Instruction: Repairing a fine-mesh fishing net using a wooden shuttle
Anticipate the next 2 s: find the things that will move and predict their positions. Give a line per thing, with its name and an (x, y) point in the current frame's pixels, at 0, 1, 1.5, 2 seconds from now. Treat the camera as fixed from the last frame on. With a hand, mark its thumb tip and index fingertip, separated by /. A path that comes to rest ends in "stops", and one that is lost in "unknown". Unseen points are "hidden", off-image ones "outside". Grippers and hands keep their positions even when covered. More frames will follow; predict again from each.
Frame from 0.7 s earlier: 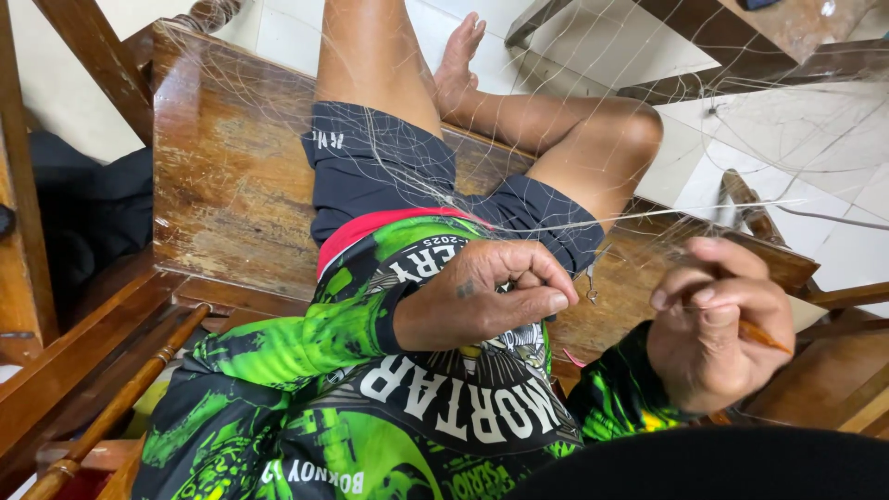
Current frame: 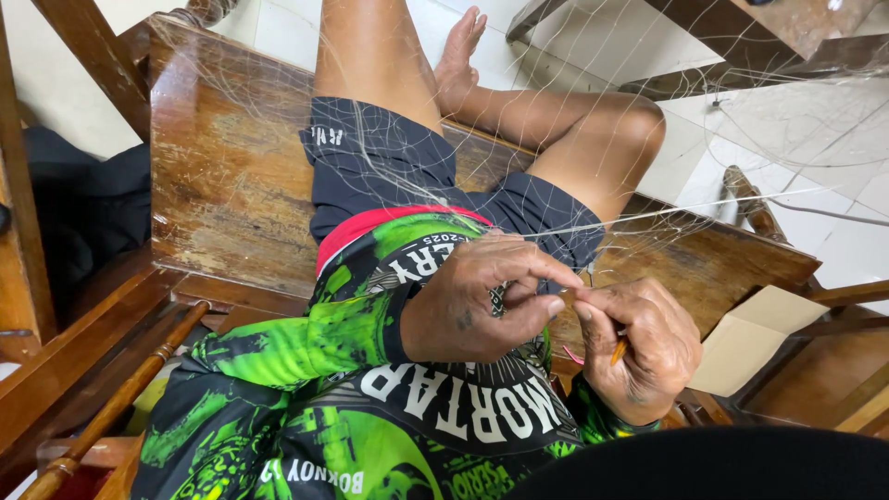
orange wooden netting shuttle: (618, 350) (627, 363) (608, 385) (637, 373)
left hand: (556, 298)/(580, 290) (565, 295)/(566, 300) (565, 298)/(562, 303) (551, 289)/(550, 297)
right hand: (585, 300)/(587, 300) (604, 313)/(595, 316) (580, 307)/(590, 305) (603, 327)/(599, 322)

